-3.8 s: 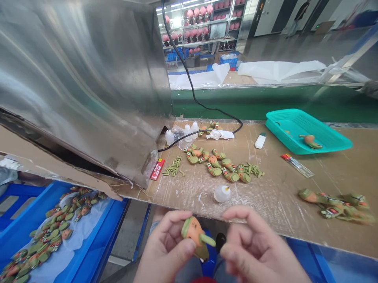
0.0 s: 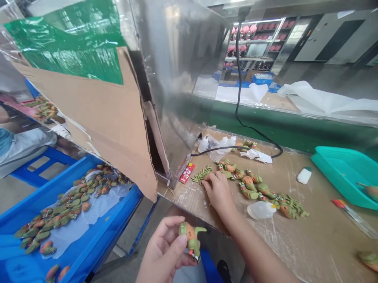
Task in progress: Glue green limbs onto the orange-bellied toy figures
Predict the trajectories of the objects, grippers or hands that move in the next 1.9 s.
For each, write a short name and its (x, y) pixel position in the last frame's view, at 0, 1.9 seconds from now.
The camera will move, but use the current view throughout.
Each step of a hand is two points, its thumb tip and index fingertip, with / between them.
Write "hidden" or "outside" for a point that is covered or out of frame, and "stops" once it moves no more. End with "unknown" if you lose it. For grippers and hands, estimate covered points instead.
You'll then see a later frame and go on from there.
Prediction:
green toy figure with orange belly: (190, 237) (237, 278)
left hand: (190, 232)/(185, 222) (247, 274)/(234, 252)
right hand: (205, 180)/(206, 183) (255, 272)/(253, 279)

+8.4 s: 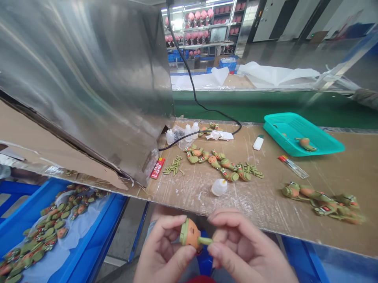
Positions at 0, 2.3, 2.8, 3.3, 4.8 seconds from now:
clear glue bottle with yellow nozzle: (220, 187) hidden hidden (244, 221) (210, 174)
green toy figure with orange belly: (191, 235) (181, 239) (179, 236) (170, 228) (136, 234)
small green toy limb: (205, 241) (195, 229) (192, 227) (182, 218) (147, 222)
left hand: (192, 245)/(184, 220) (178, 245)/(175, 222) (176, 243)/(173, 219) (171, 229)/(168, 214) (132, 230)/(138, 219)

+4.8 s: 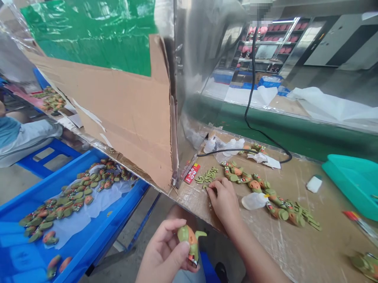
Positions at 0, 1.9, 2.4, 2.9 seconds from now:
green toy figure with orange belly: (189, 242) outside hidden hidden
left hand: (190, 238)/(185, 224) outside/(237, 274) unknown

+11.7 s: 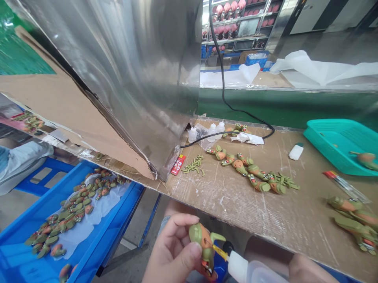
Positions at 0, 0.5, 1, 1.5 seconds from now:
clear glue bottle with yellow nozzle: hidden hidden (266, 231) (236, 175)
green toy figure with orange belly: (203, 245) (201, 242) (198, 236) (175, 224)
left hand: (200, 244)/(198, 221) (197, 243)/(194, 221) (195, 232)/(192, 214) (172, 219)/(172, 207)

